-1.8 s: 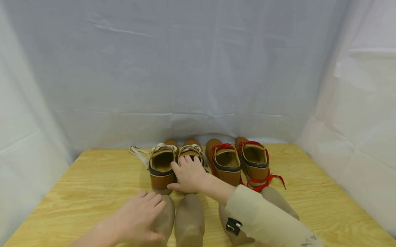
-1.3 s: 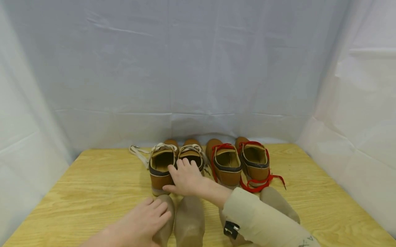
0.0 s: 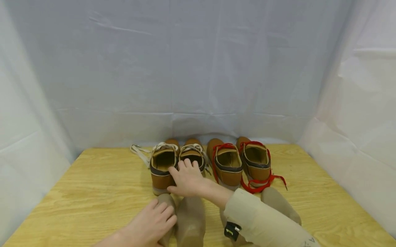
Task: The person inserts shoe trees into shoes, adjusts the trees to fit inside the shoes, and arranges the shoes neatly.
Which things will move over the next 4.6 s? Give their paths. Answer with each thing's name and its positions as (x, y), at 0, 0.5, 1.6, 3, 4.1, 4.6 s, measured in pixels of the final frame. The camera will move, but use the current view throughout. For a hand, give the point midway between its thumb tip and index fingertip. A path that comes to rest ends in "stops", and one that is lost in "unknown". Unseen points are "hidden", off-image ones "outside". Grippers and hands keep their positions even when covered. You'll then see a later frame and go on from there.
beige shoe tree: (165, 218) (164, 217) (159, 214) (148, 166) (155, 166) (158, 169)
left hand: (165, 230) (163, 229) (160, 228) (151, 180) (154, 176) (156, 178)

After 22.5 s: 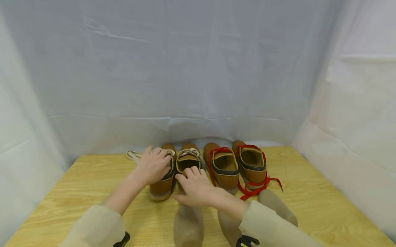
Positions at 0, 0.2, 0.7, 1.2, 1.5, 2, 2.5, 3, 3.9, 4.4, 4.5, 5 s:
left hand: (166, 163) (169, 166) (175, 173) (175, 176) (176, 177) (178, 179) (178, 182) (180, 181) (178, 184) stops
right hand: (172, 185) (175, 187) (182, 189) (187, 198) (187, 207) (187, 217) (184, 225) (181, 234) (184, 231) (182, 228) (182, 227) (178, 225)

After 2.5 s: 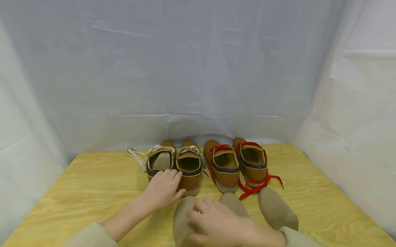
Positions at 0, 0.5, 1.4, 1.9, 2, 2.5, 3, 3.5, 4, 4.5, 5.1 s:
beige shoe tree: (187, 223) (187, 223) (188, 222) (187, 222) (187, 222) (187, 221) (188, 220) (189, 218) (188, 215) (190, 210) (200, 201)
right hand: (184, 224) (181, 232) (184, 230) (182, 226) (182, 226) (178, 223) (184, 215) (184, 212) (188, 211) (192, 206) (201, 200)

